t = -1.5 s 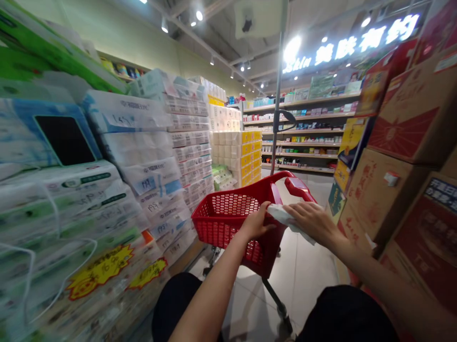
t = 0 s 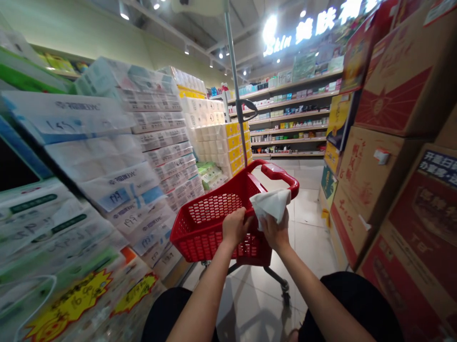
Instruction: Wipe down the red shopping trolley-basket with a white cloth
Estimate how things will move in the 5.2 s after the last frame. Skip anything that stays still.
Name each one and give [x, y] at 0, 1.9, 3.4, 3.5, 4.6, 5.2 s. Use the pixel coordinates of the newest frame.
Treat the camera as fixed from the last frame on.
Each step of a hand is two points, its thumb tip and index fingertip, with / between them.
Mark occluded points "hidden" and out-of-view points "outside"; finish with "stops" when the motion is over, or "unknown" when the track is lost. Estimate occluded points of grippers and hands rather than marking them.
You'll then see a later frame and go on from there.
white cloth: [270, 205] hidden [282, 190] [285, 187] [289, 189] [275, 201]
left hand: [251, 217]/[247, 215] [259, 209]/[255, 216] [256, 207]/[253, 211] [253, 208]/[251, 212] [260, 213]/[250, 211] [260, 213]/[249, 210]

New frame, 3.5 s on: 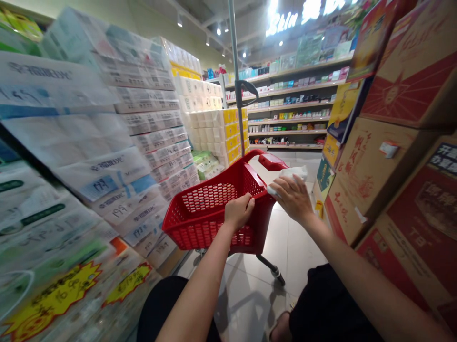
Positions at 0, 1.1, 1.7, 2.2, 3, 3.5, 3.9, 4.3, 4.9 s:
red shopping trolley: [224, 206] [223, 207] [222, 208] [220, 210] [218, 212] stops
white cloth: [289, 179] [293, 181] [278, 193] [279, 199] [283, 189] [259, 201] [287, 199] [263, 204] [300, 185]
left hand: [254, 200]/[251, 204] [260, 206]/[249, 203] [260, 205]/[249, 202] [258, 206]/[249, 203] [262, 208]/[249, 204] stops
right hand: [278, 193]/[272, 185] [284, 190]/[279, 178] [269, 193]/[266, 192] [252, 198]/[255, 197] [276, 186]/[276, 184] [256, 201]/[254, 198] [281, 183]/[281, 180] [259, 200]/[256, 197] [289, 165]/[290, 165]

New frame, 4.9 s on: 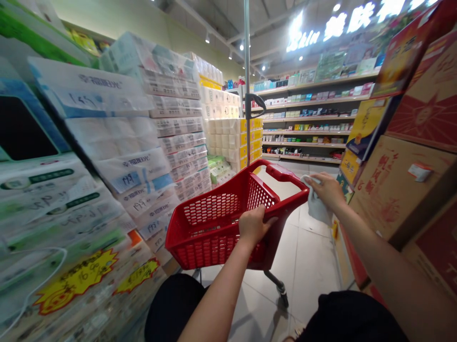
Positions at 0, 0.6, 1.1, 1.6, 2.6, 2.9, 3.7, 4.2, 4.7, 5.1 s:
white cloth: [317, 200] [285, 222] [287, 241] [304, 221] [292, 227] [288, 218] [290, 204] [302, 209] [301, 212] [286, 212]
right hand: [307, 178]/[307, 179] [276, 205]/[275, 205] [291, 212]/[282, 210] [300, 202]/[301, 195] [287, 208]/[283, 202] [290, 203]/[288, 198] [271, 209]/[267, 204] [290, 200]/[288, 197] [292, 199]/[290, 195] [278, 206]/[277, 203]

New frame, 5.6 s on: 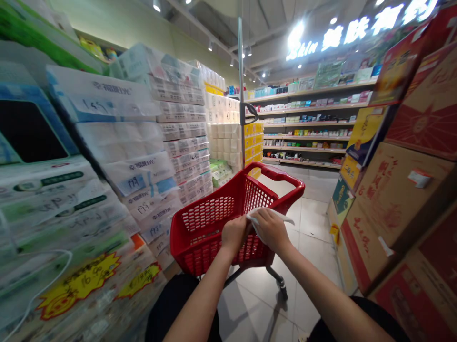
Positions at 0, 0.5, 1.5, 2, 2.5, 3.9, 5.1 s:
red shopping trolley: [232, 220] [232, 217] [234, 207] [232, 197] [235, 195] [246, 196] [257, 194]
white cloth: [264, 217] [274, 215] [263, 210] [265, 193] [249, 199] [263, 202] [277, 198]
left hand: [253, 223]/[247, 222] [251, 222]/[245, 222] [249, 215]/[247, 210] [240, 206]/[236, 204] [242, 205]/[240, 202] [249, 207]/[248, 199] [243, 207]/[238, 211]
right hand: [257, 220]/[254, 218] [268, 207]/[268, 205] [261, 204]/[259, 201] [268, 186]/[268, 183] [248, 196]/[246, 195] [262, 198]/[258, 191] [281, 195]/[276, 188]

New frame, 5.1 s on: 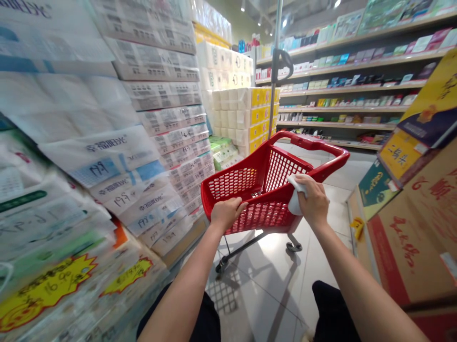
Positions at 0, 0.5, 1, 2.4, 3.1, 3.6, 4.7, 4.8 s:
white cloth: [296, 196] [286, 198] [259, 205] [309, 193] [254, 218] [303, 191] [288, 196] [288, 197]
right hand: [301, 192]/[294, 181] [291, 194]/[283, 184] [263, 206]/[255, 196] [320, 190]/[317, 179] [257, 214]/[250, 205] [313, 185]/[314, 175] [291, 191]/[288, 179] [292, 191]/[290, 178]

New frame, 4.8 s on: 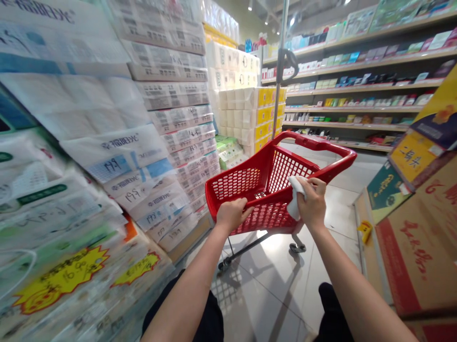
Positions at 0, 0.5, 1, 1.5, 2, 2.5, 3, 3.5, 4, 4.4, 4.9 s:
white cloth: [295, 197] [269, 206] [280, 204] [287, 199] [275, 204] [279, 201] [251, 217] [268, 207] [283, 201] [249, 220] [273, 208]
left hand: [253, 209]/[245, 207] [255, 207]/[247, 206] [257, 207]/[250, 205] [254, 209]/[245, 205] [253, 211]/[244, 209] [250, 211]/[242, 208] [247, 213]/[241, 211] [251, 211]/[243, 209] [243, 215]/[240, 209] [241, 216]/[238, 211] [244, 213]/[241, 209]
right hand: [299, 191]/[297, 178] [272, 204]/[265, 192] [284, 200]/[280, 186] [289, 195]/[285, 182] [275, 199]/[273, 187] [281, 195]/[278, 182] [253, 214]/[247, 199] [271, 204]/[268, 189] [285, 195]/[283, 181] [251, 216]/[245, 199] [276, 202]/[272, 186]

